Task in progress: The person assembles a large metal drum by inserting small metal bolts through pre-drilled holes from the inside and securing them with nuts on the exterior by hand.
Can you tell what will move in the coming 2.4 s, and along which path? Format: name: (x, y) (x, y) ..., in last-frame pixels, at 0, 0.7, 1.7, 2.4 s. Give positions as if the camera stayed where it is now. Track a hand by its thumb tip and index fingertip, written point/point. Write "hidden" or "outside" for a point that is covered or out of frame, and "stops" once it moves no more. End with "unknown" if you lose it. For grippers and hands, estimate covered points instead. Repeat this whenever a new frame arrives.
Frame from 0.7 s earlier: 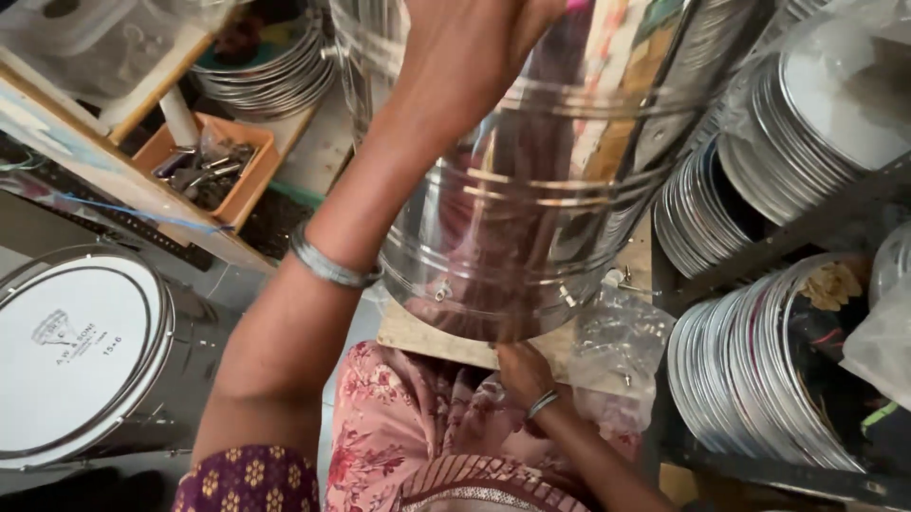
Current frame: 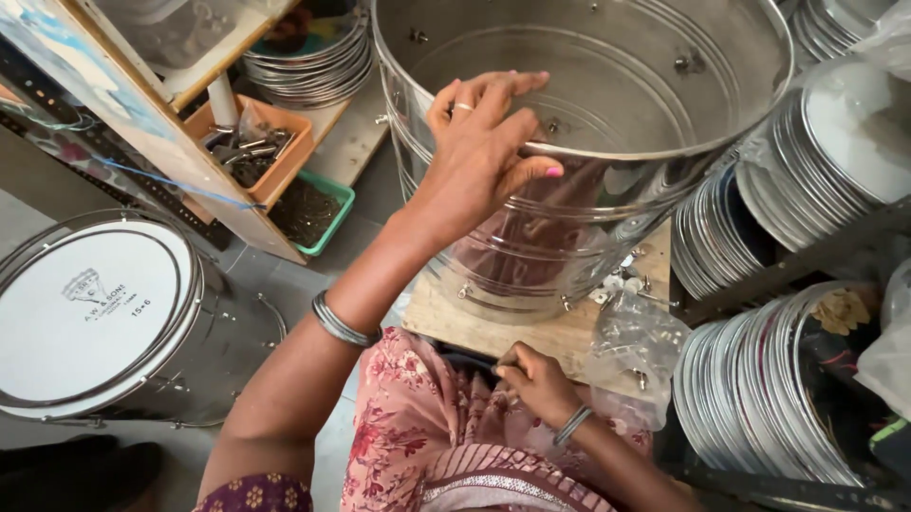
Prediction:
large shiny steel drum shell: (569, 142) (554, 131) (525, 130) (541, 125)
small dark hand tool: (477, 361) (563, 92) hidden hidden
left hand: (562, 171)/(528, 139) (471, 240)/(473, 242) (484, 260)/(487, 277) (485, 258)/(485, 278)
right hand: (500, 370)/(504, 368) (549, 130)/(526, 107) (483, 223)/(488, 238) (493, 225)/(506, 223)

